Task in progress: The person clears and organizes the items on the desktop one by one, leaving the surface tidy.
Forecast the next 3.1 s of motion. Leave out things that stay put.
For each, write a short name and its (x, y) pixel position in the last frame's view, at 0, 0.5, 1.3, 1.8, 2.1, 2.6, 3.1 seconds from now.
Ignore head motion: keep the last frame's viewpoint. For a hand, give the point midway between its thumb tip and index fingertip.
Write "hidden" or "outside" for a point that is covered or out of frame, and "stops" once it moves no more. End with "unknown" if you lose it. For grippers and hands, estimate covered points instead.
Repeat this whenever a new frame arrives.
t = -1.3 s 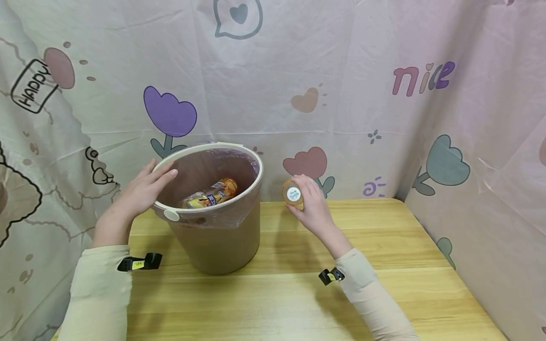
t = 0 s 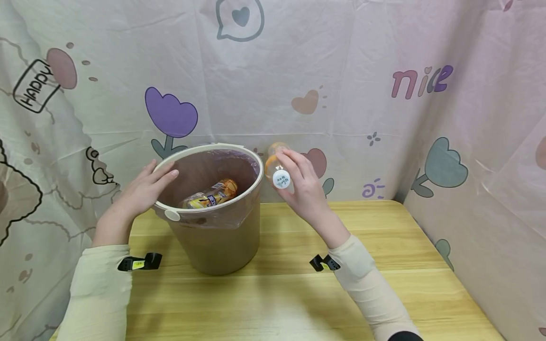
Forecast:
orange drink bottle with white cap: (277, 164) (265, 158) (248, 163) (244, 173) (243, 173) (238, 177) (234, 176)
right hand: (270, 169) (258, 163) (242, 169) (237, 174) (236, 175) (229, 174) (223, 171)

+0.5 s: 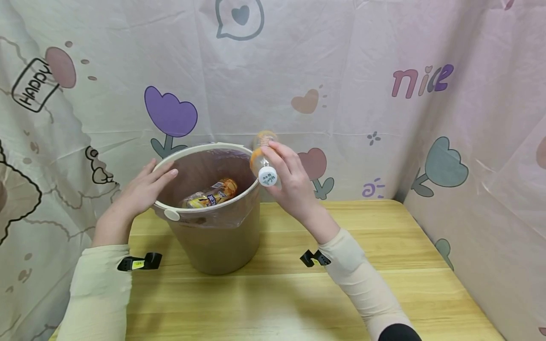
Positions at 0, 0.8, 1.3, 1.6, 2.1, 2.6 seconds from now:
orange drink bottle with white cap: (265, 157) (248, 163) (244, 172) (243, 172) (237, 176) (234, 176)
right hand: (258, 163) (242, 169) (237, 173) (236, 175) (229, 174) (223, 171)

